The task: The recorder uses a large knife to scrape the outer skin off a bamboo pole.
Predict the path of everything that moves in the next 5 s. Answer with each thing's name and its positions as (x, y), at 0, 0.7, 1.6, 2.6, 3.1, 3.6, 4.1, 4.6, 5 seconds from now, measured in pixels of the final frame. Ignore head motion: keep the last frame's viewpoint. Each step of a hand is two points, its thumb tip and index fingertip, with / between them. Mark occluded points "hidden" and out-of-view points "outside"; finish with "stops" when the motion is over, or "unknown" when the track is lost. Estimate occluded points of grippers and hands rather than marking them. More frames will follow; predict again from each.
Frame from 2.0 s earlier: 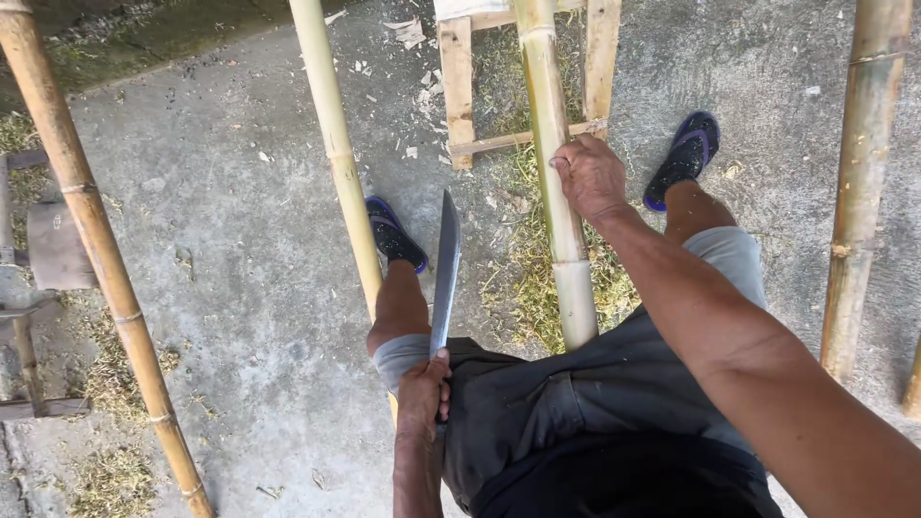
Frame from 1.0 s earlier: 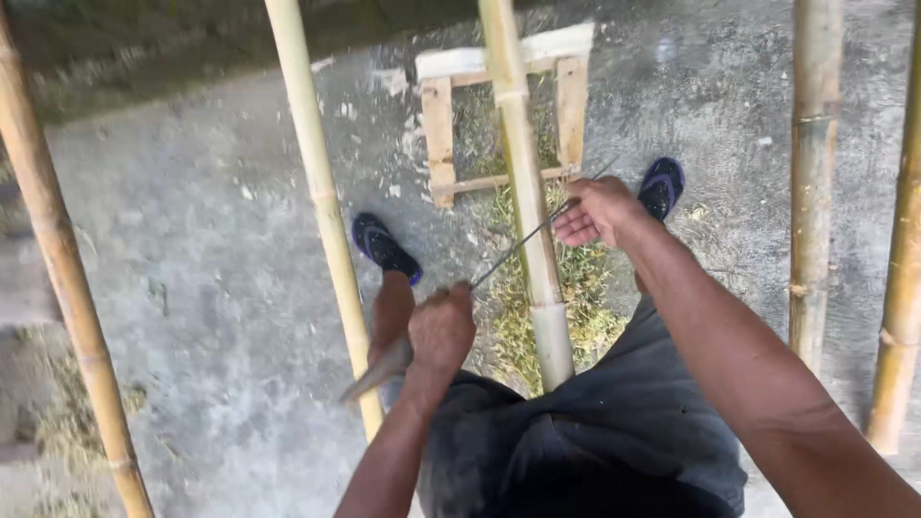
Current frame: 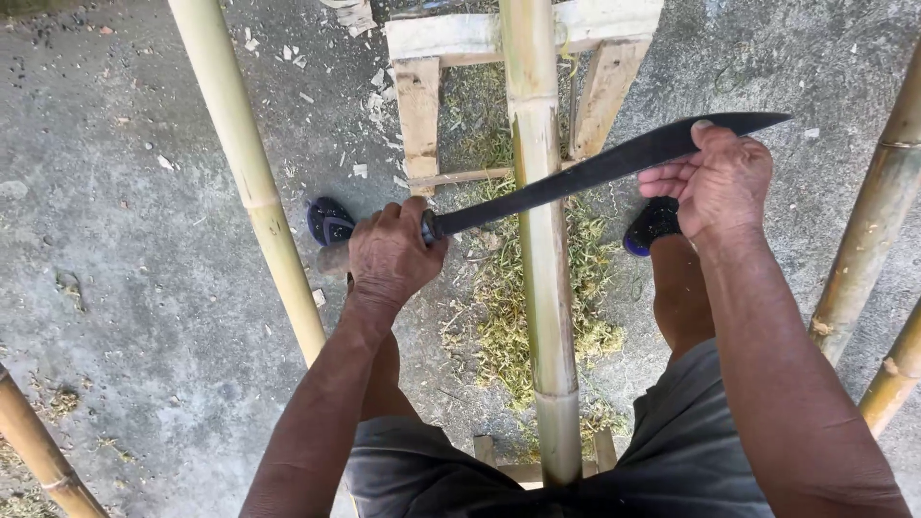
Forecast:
large machete with wooden handle: (550, 189) (566, 113) (549, 156) (568, 128) (571, 138) (545, 130) (540, 131) (536, 120) (543, 141)
left hand: (443, 240)/(420, 208) (445, 167)/(425, 159) (453, 175)/(425, 182) (458, 169)/(441, 166) (473, 201)/(457, 175) (478, 206)/(465, 194) (486, 211)/(469, 200) (481, 204)/(467, 196) (471, 209)/(454, 191)
right hand: (704, 123)/(688, 136) (734, 29)/(695, 48) (726, 99)/(699, 103) (757, 36)/(723, 61) outside/(704, 9) outside outside unknown

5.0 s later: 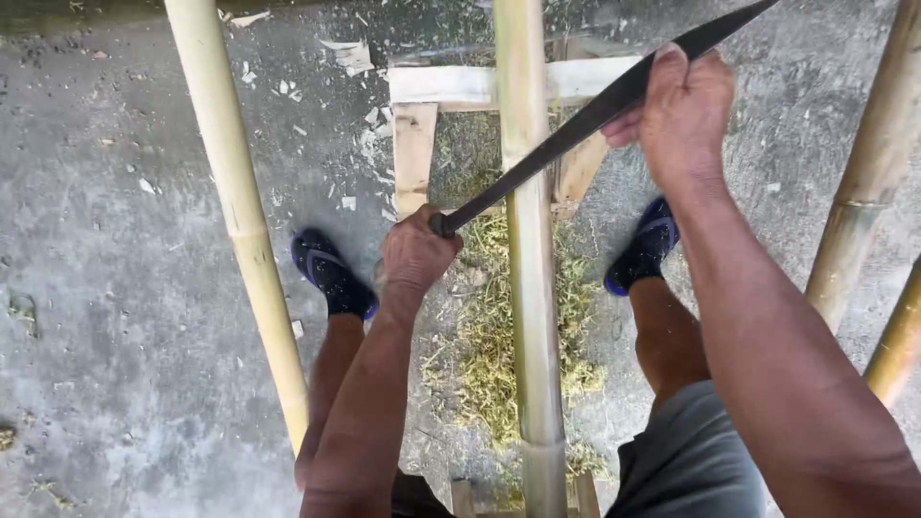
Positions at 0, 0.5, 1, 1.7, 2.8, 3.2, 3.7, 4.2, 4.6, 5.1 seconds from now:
large machete with wooden handle: (530, 165) (513, 132) (524, 124) (509, 184) (546, 240) (523, 150) (517, 139) (501, 232) (538, 130) (384, 279)
left hand: (458, 229)/(441, 211) (434, 219)/(422, 209) (404, 169)/(393, 176) (413, 193)/(400, 198) (438, 273)/(429, 272) (445, 227)/(434, 214) (452, 223)/(439, 212) (403, 241)/(389, 250) (430, 171)/(420, 171) (464, 378)/(454, 369)
right hand: (678, 26)/(643, 53) (656, 15)/(622, 39) (672, 64)/(634, 80) (680, 122)/(641, 137) (685, 168)/(656, 187) (682, 51)/(649, 74) (651, 19)/(617, 47) (659, 186)/(627, 201) (700, 58)/(656, 76) (532, 148)/(536, 82)

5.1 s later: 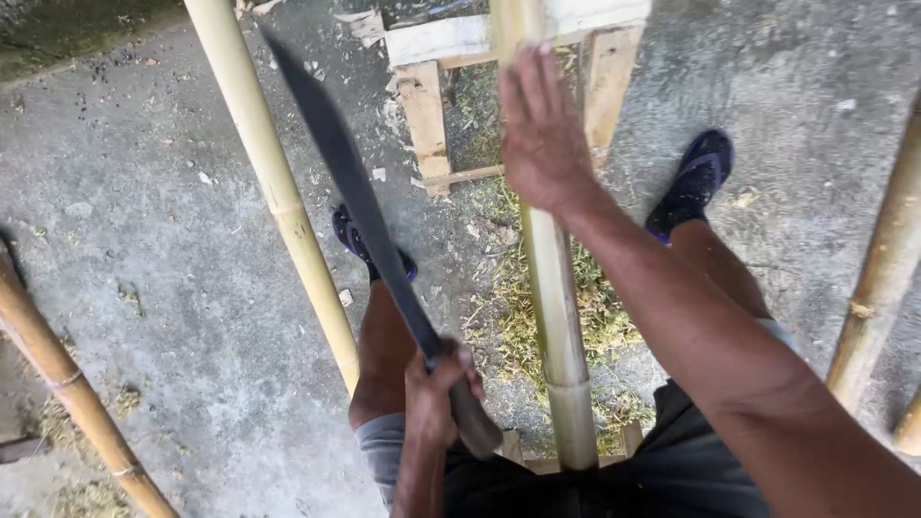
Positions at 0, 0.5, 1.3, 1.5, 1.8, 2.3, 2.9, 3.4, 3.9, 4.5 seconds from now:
large machete with wooden handle: (389, 266) (454, 395) (478, 435) (486, 408) (485, 371) (489, 371) (477, 421) outside outside (390, 495)
partly scraped short bamboo pole: (548, 252) (548, 252) (552, 286) (551, 264) (543, 251) (552, 238) (537, 221) stops
left hand: (469, 355)/(461, 348) (484, 439)/(509, 449) (501, 451)/(522, 464) (505, 429)/(520, 432) (528, 403)/(521, 395) (531, 405)/(524, 398) (492, 426)/(511, 435) outside outside (408, 516)/(426, 515)
right hand: (519, 129)/(513, 65) (544, 355)/(529, 312) (578, 405)/(595, 361) (557, 414)/(559, 376) (546, 399)/(546, 371) (542, 389)/(569, 354) (671, 415)/(668, 396) (766, 435)/(760, 423) (710, 447)/(703, 438) (714, 469)/(714, 455)

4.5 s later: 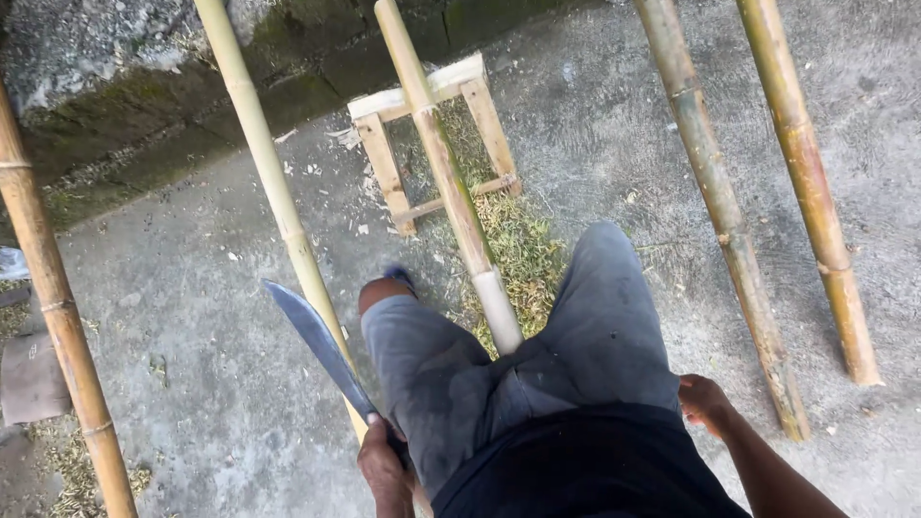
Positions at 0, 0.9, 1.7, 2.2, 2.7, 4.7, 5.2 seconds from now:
large machete with wooden handle: (363, 403) (339, 302) (403, 99) (402, 106) (428, 146) (378, 116) (398, 123)
left hand: (378, 421)/(397, 428) (335, 328)/(349, 347) (385, 112)/(372, 133) (393, 114)/(377, 130) (409, 156)/(392, 177) (383, 104)/(375, 117) unknown
right hand: (666, 387)/(670, 386) (566, 209)/(558, 197) unknown

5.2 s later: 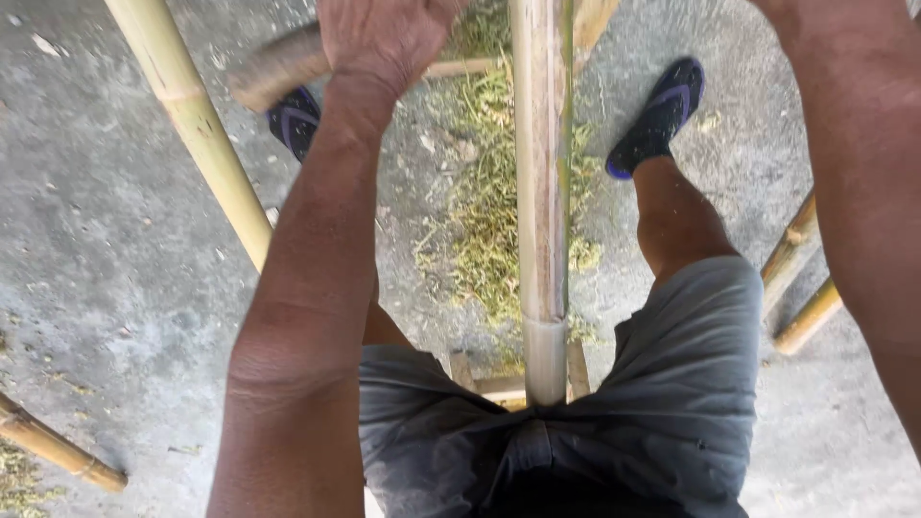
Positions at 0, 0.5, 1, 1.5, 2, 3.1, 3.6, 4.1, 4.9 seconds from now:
large machete with wooden handle: (478, 31) (523, 75) (542, 285) (536, 326) (293, 118) (499, 29) (517, 24) (539, 131) (544, 348)

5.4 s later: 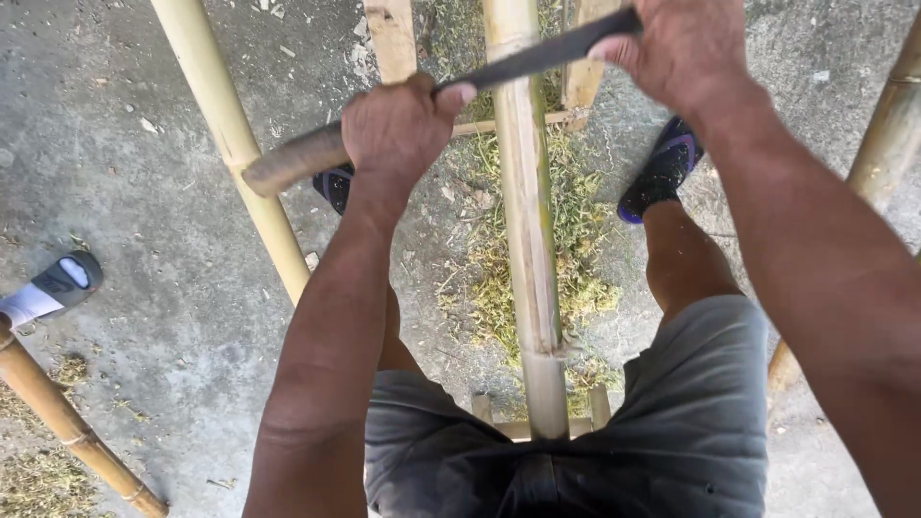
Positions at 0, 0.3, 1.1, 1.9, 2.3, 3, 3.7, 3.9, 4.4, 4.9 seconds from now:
large machete with wooden handle: (504, 69) (499, 86) (501, 52) (488, 29) (501, 54) (515, 209) (529, 344) (525, 339) (492, 83) (520, 168)
left hand: (470, 88)/(428, 113) (468, 96)/(424, 122) (454, 69)/(420, 85) (457, 70)/(428, 86) (456, 71)/(431, 89) (479, 233)/(448, 236) (502, 361)/(466, 353) (496, 359)/(463, 351) (470, 105)/(436, 117) (488, 192)/(449, 200)
right hand: (595, 61)/(627, 36) (597, 71)/(622, 48) (603, 23)/(633, 13) (593, 14)/(633, 1) (607, 39)/(639, 13) (612, 205)/(651, 173) (605, 354)/(640, 320) (607, 338)/(640, 302) (637, 72)/(661, 85) unknown

